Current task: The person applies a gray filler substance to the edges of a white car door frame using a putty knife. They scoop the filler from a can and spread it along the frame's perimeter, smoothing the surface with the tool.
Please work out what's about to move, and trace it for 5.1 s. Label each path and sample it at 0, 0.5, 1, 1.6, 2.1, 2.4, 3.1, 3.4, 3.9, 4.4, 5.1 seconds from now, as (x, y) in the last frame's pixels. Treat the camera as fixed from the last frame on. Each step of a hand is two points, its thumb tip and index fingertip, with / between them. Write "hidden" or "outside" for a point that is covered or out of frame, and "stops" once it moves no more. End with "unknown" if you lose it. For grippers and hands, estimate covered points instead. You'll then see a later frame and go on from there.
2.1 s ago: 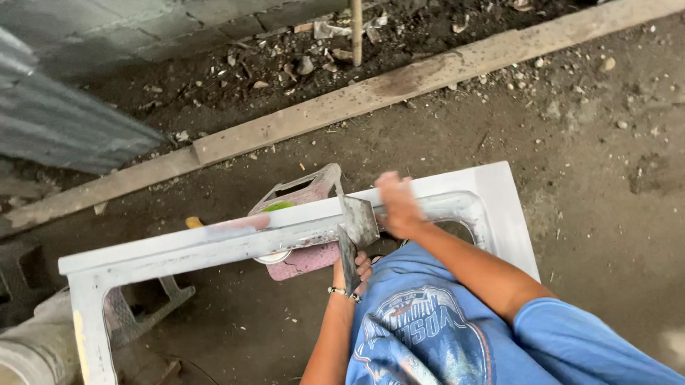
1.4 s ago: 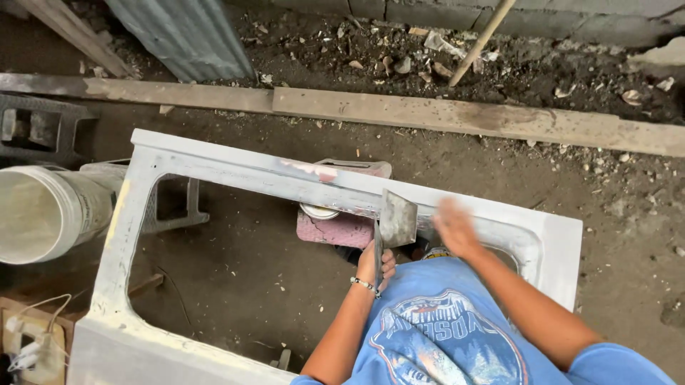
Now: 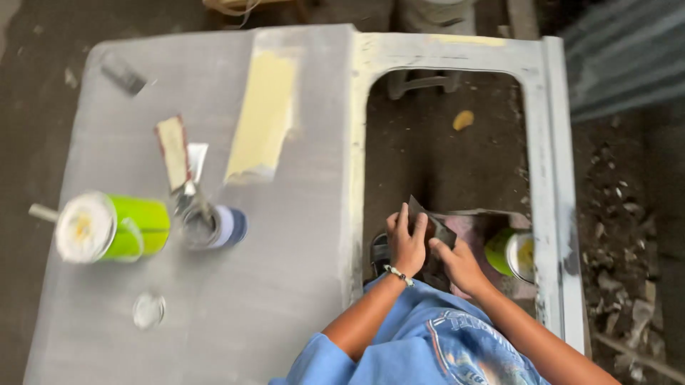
small blue can of gray filler: (214, 227) (214, 227) (272, 200) (569, 228) (618, 218) (647, 247) stops
wooden stirring stick: (196, 205) (196, 205) (282, 176) (627, 242) (673, 235) outside stops
wide metal putty knife: hidden hidden hidden hidden hidden hidden (540, 255) (550, 280) (555, 275) (542, 278) (533, 281)
wide metal putty knife: (430, 226) (308, 223) (363, 205) (548, 335) (565, 355) (559, 319) (523, 288) (529, 302) (531, 304) (522, 301) (526, 294)
left hand: (423, 218)/(405, 205) (241, 215)/(194, 232) (294, 207)/(246, 195) (561, 256)/(558, 204) (573, 240)/(568, 184) (559, 270)/(557, 225) (550, 278)/(552, 259) (545, 288)/(554, 277) (555, 296)/(567, 276) (543, 288)/(551, 285) (538, 295)/(551, 283)
right hand: (433, 242)/(427, 240) (316, 228)/(319, 235) (372, 211)/(375, 224) (553, 348)/(549, 354) (569, 367)/(556, 366) (559, 327)/(551, 330) (517, 294)/(527, 285) (524, 302)/(537, 293) (524, 304)/(538, 292) (523, 303)/(543, 295) (531, 302)/(553, 291)

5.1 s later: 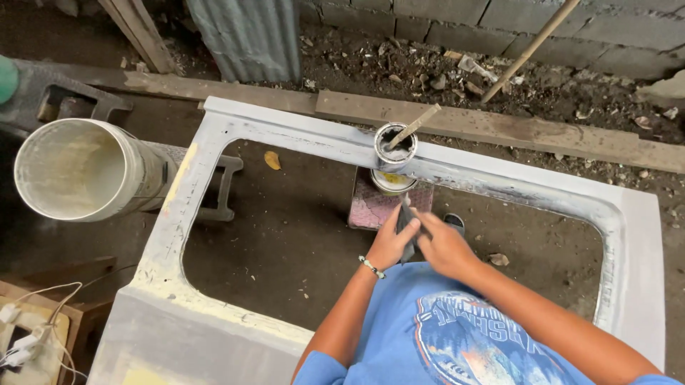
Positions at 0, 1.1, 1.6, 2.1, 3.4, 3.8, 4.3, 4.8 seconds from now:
wooden stirring stick: (413, 126) (413, 126) (407, 125) (409, 131) (404, 146) (394, 145) (395, 160) (411, 137)
wide metal putty knife: (404, 219) (395, 242) (384, 206) (378, 196) (379, 191) (378, 190) (390, 175) (391, 184)
wide metal putty knife: (412, 232) (425, 181) (420, 156) (431, 178) (442, 190) (439, 194) (448, 212) (447, 183)
left hand: (415, 223)/(410, 203) (389, 227)/(400, 232) (363, 198)/(368, 204) (364, 186)/(365, 192) (364, 184)/(366, 184) (364, 184)/(366, 183) (374, 172)/(381, 166) (368, 182)/(381, 169)
right hand: (419, 232)/(414, 209) (435, 183)/(435, 166) (411, 123)/(409, 128) (420, 139)/(418, 137) (416, 159)/(410, 154) (417, 167)/(412, 158) (426, 188)/(414, 176) (446, 139)/(441, 135)

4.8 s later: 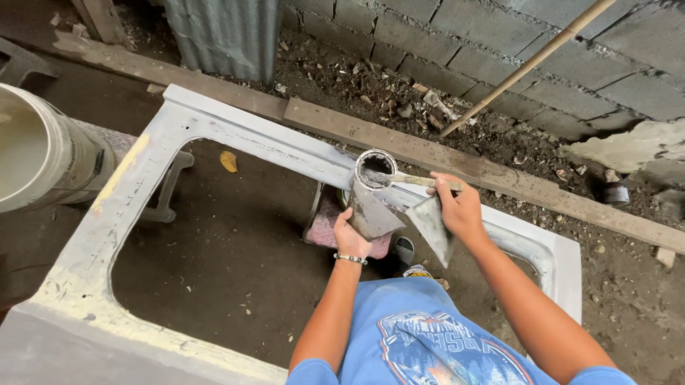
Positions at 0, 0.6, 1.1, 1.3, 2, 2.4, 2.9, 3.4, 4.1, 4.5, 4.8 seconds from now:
wooden stirring stick: (417, 181) (435, 183) (402, 205) (419, 193) (406, 159) (410, 164) (437, 168) (442, 171) (414, 212) (413, 224) (431, 205)
wide metal putty knife: (371, 213) (368, 209) (367, 207) (367, 208) (356, 213) (353, 210) (353, 202) (354, 204) (364, 188) stops
wide metal putty knife: (432, 225) (464, 229) (436, 257) (454, 245) (430, 200) (436, 199) (473, 214) (485, 223) (472, 281) (467, 285) (476, 273)
left hand: (349, 208)/(363, 196) (345, 208)/(362, 193) (344, 208)/(361, 193) (344, 208)/(361, 194) (332, 210)/(343, 200) (334, 206)/(341, 200) (331, 198)/(338, 196) (332, 197)/(340, 193) (336, 183)/(349, 179) stops
right hand: (439, 181)/(432, 175) (471, 182)/(458, 179) (417, 222)/(407, 210) (435, 203)/(427, 194) (421, 157)/(416, 156) (434, 156)/(423, 156) (477, 163)/(463, 164) (489, 168)/(471, 168) (452, 249)/(439, 233) (457, 266)/(427, 247) (457, 231)/(446, 214)

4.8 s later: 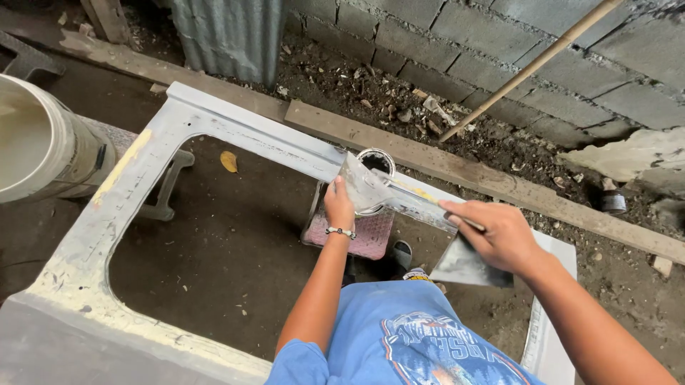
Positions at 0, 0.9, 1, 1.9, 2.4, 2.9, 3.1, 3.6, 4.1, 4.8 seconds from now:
wooden stirring stick: (428, 199) (389, 182) stops
wide metal putty knife: (363, 184) (379, 199) (399, 204) (571, 279) (517, 269) (527, 254) (541, 241) (535, 243) (539, 249) (542, 234)
wide metal putty knife: (469, 264) (482, 261) (509, 270) (542, 291) (586, 278) (580, 290) (564, 277) (558, 253) (570, 263) (566, 288)
left hand: (337, 176)/(348, 175) (356, 194)/(363, 185) (377, 200)/(385, 190) (575, 279)/(573, 262) (501, 251)/(508, 249) (512, 239)/(512, 231) (526, 224)/(529, 223) (533, 224)/(520, 225) (534, 233)/(525, 232) (529, 220)/(526, 217)
right hand: (452, 222)/(441, 206) (488, 221)/(472, 234) (514, 234)/(492, 245) (548, 288)/(540, 274) (601, 290)/(596, 272) (591, 298)/(580, 284) (577, 278)/(564, 275) (575, 254)/(556, 244) (584, 272)/(566, 257) (584, 293)/(570, 281)

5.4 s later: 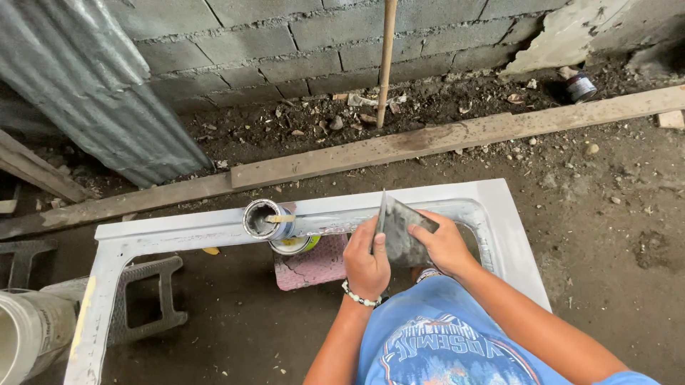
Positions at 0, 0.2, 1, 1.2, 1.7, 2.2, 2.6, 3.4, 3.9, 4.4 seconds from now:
wide metal putty knife: (380, 219) (377, 222) (363, 220) (384, 218) (397, 207) (397, 195) (394, 197) (391, 193) stops
wide metal putty knife: (405, 229) (404, 216) (433, 234) (434, 218) (423, 198) (417, 194) (434, 172) (437, 159) (443, 165) (444, 159)
left hand: (380, 232)/(378, 216) (374, 238)/(372, 225) (351, 222)/(354, 213) (373, 222)/(376, 216) (390, 209)/(388, 202) (395, 200)/(397, 196) (381, 198)/(386, 195) (377, 190)/(384, 192) stops
right hand: (410, 228)/(403, 217) (412, 214)/(407, 202) (443, 224)/(436, 219) (438, 227)/(429, 210) (433, 214)/(426, 192) (424, 211)/(418, 185) (446, 183)/(431, 170) (449, 161)/(437, 159) (449, 173)/(438, 162) (452, 164)/(440, 159)

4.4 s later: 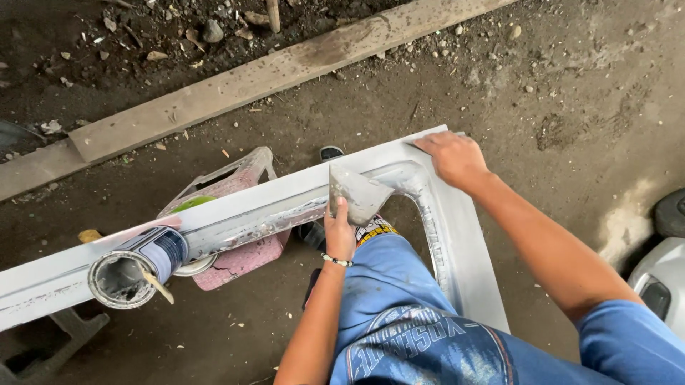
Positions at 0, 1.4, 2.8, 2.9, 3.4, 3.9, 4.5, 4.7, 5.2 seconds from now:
wide metal putty knife: (355, 194) (348, 197) (338, 196) (338, 196) (337, 199) (335, 203) (332, 200) stops
wide metal putty knife: (423, 144) (407, 142) (400, 172) (399, 168) (388, 164) (380, 158) (378, 179) (362, 181) (352, 193)
left hand: (339, 198)/(345, 188) (329, 202)/(336, 190) (320, 204)/(325, 192) stops
right hand: (436, 153)/(417, 142) (416, 151)/(400, 140) (411, 179)/(394, 166) (409, 176)/(393, 166) (402, 172)/(382, 160) (394, 165)/(377, 151) (397, 189)/(377, 176) (388, 197)/(365, 176) (370, 206)/(350, 185)

